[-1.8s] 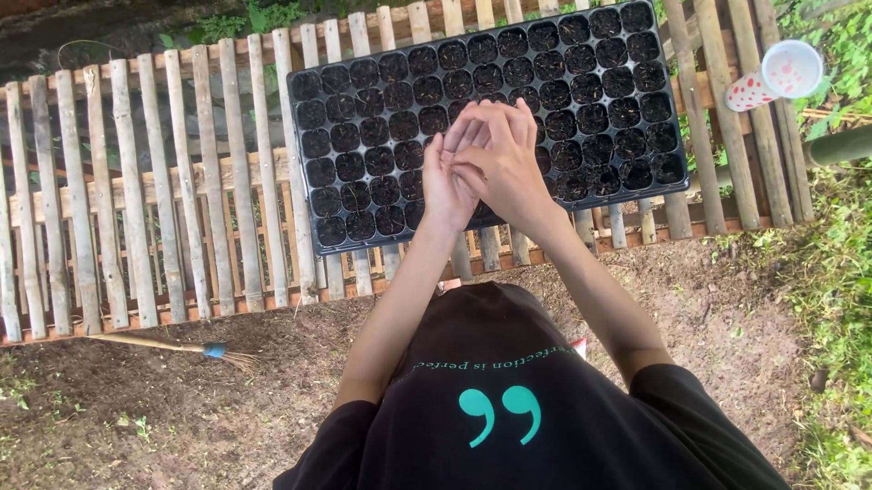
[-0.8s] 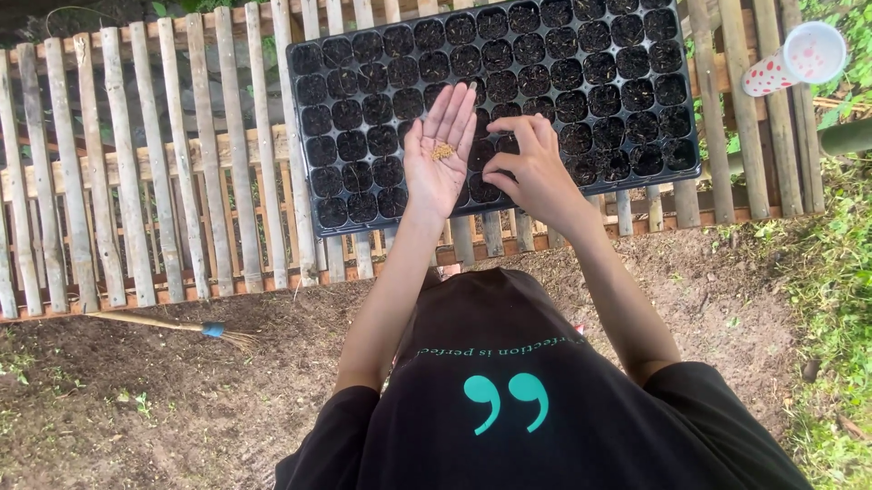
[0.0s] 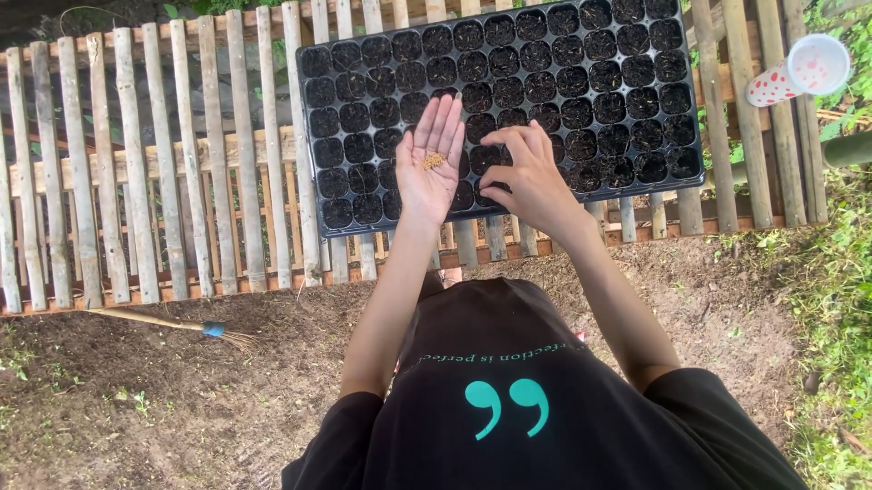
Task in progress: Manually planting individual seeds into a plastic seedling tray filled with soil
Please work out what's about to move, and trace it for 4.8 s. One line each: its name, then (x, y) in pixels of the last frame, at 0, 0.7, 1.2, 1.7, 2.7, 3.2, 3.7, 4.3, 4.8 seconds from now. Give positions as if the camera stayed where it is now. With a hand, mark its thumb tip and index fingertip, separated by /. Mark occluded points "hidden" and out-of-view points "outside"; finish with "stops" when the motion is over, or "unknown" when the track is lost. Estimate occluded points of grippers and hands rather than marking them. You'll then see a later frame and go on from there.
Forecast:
small pile of yellow seeds: (433, 161) (438, 160) hidden hidden hidden hidden (485, 164) (473, 162) (475, 165)
left hand: (410, 130)/(434, 100) (415, 128)/(442, 99) (466, 128)/(499, 107) (465, 131)/(498, 110) (470, 134)/(501, 108) (468, 136)/(499, 107) (467, 135)/(496, 105) (454, 131)/(482, 103) (456, 133)/(485, 106)
right hand: (482, 193)/(486, 186) (522, 156)/(525, 154) (470, 168)/(478, 159) (475, 166)/(484, 161) (480, 174)/(491, 171) (477, 170)/(487, 166) (506, 158)/(513, 152) (524, 183)/(529, 175) (520, 175)/(527, 171)

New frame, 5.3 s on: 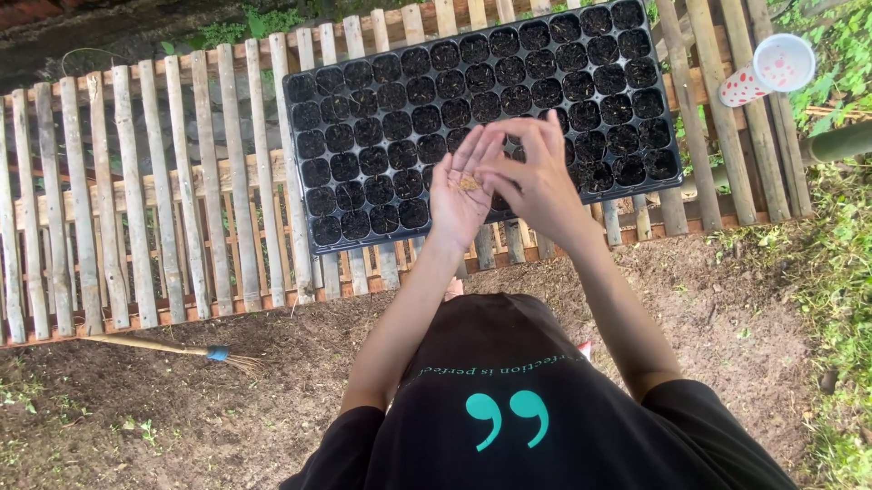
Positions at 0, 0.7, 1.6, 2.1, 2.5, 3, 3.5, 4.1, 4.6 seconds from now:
small pile of yellow seeds: (467, 182) (451, 180) (448, 181) (448, 181) (453, 181) (483, 177) hidden hidden hidden
left hand: (448, 154)/(478, 128) (433, 152)/(458, 126) (429, 153)/(454, 125) (429, 153)/(453, 125) (434, 151)/(463, 125) (466, 144)/(499, 119) (490, 141)/(526, 119) (495, 144)/(526, 123) (490, 148)/(522, 130)
right hand: (477, 179)/(484, 178) (503, 197)/(508, 187) (498, 199)/(504, 189) (501, 195)/(506, 185) (518, 168)/(521, 162) (531, 158)/(532, 154) (497, 181)/(506, 177) (503, 178)/(516, 171) (499, 179)/(513, 175)

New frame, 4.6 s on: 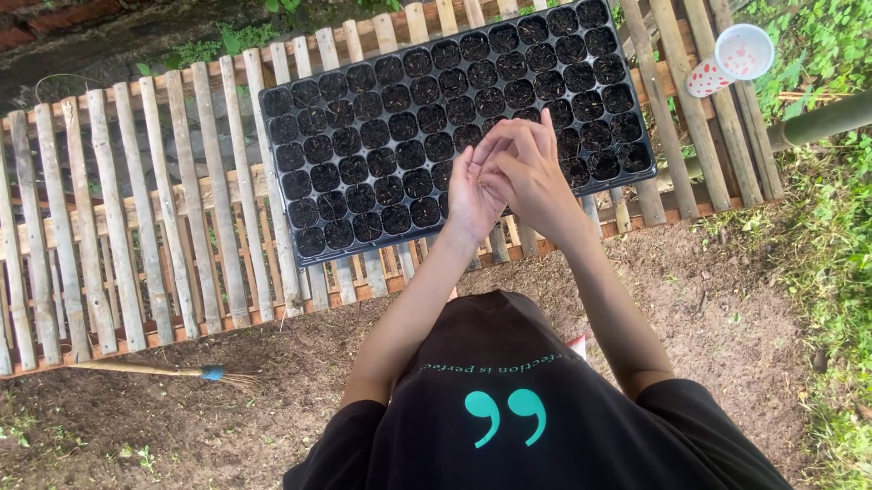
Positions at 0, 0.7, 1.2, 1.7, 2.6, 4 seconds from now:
small pile of yellow seeds: hidden (484, 177) (471, 168) (467, 172) (459, 177) (456, 175)
left hand: (469, 150)/(499, 131) (470, 148)/(499, 127) (452, 137)/(482, 111) (450, 142)/(477, 116) (442, 145)/(468, 119) (439, 146)/(463, 119)
right hand: (478, 179)/(491, 175) (486, 168)/(499, 164) (515, 175)/(525, 170) (513, 183)/(521, 178) (512, 195)/(514, 187) (514, 188)/(517, 180)

